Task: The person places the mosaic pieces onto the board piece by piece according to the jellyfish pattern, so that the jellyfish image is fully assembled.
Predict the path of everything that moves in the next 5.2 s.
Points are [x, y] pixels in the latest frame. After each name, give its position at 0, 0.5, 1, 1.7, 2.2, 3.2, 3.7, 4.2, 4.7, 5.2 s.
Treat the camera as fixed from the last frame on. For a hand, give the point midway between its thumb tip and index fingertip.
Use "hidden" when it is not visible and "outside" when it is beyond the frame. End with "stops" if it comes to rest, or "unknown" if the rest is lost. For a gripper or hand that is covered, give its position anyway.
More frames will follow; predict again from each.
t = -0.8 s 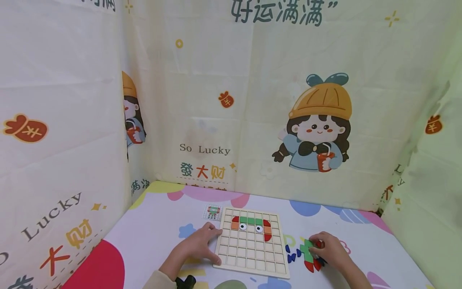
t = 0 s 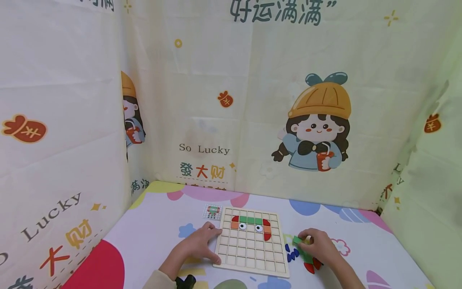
green square tile: [297, 240] [277, 237] [262, 236] stops
green square tile: hidden hidden hidden hidden hidden [302, 250] [301, 249] [294, 244] [272, 238] [255, 236]
right hand: [300, 245] [278, 242] [264, 241] [260, 241] [273, 239] [307, 253] [300, 254] [296, 248] [273, 243] [257, 240]

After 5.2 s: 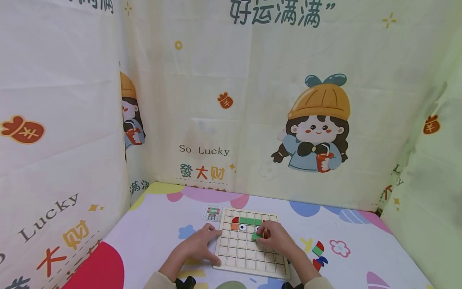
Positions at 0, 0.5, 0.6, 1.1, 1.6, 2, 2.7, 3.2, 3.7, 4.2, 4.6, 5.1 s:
green square tile: [307, 263] [307, 263] [307, 263] [307, 263] [307, 263] [307, 263] [298, 251] [295, 248] [276, 241] [252, 237] [250, 236] [244, 235]
right hand: [257, 242] [251, 242] [251, 241] [269, 242] [302, 258] [308, 269] [298, 256] [296, 253] [276, 245] [253, 242] [250, 240] [245, 239]

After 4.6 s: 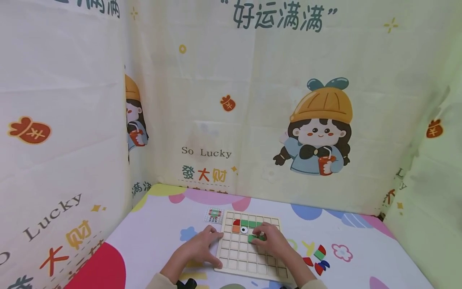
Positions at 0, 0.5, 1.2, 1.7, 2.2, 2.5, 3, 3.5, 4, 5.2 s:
red quarter-circle tile: [308, 261] [308, 261] [308, 261] [308, 261] [309, 260] [308, 260] [299, 251] [271, 240] [260, 236] [242, 235]
right hand: [252, 242] [246, 242] [253, 242] [291, 249] [310, 267] [310, 267] [299, 258] [268, 248] [259, 243] [242, 241]

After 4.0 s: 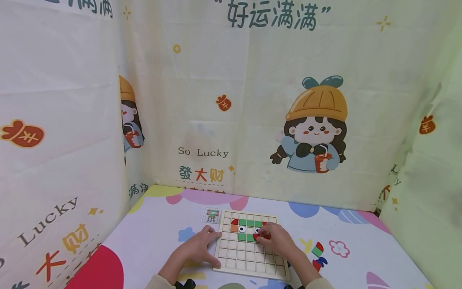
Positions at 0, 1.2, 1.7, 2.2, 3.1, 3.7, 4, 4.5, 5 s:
red quarter-circle tile: [256, 236] [239, 235] [233, 235] stops
green square tile: [317, 252] [317, 252] [317, 252] [317, 252] [316, 251] [316, 251] [305, 249] [295, 248] [295, 248]
red quarter-circle tile: [320, 246] [320, 246] [320, 246] [320, 246] [320, 246] [320, 246] [310, 245] hidden hidden
right hand: [257, 242] [240, 240] [234, 240] [236, 238] [300, 244] [317, 254] [307, 253] [296, 253] [297, 255]

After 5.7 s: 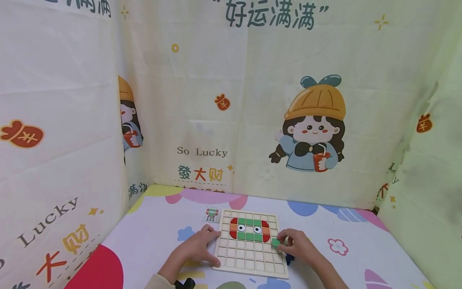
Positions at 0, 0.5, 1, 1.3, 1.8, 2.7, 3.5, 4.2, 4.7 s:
green square tile: [276, 242] [258, 244] [251, 246] stops
red quarter-circle tile: hidden [302, 247] [302, 247] [302, 247] [302, 247] [302, 246] [300, 245] [273, 241] [263, 243]
right hand: [277, 248] [258, 250] [250, 249] [250, 250] [255, 247] [300, 250] [298, 250] [270, 247] [259, 249]

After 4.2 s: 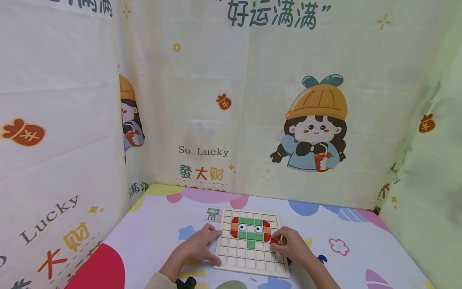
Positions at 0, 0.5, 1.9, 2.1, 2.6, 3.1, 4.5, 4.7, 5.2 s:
red quarter-circle tile: [274, 241] [263, 243] [248, 242] [248, 242] [242, 243] stops
dark blue curved piece: [323, 258] [323, 258] [323, 258] [323, 258] [323, 258] [323, 258] hidden [321, 259] [312, 256]
right hand: [271, 246] [260, 249] [246, 246] [249, 246] [242, 247] [242, 247] [307, 259] [314, 263] [309, 262]

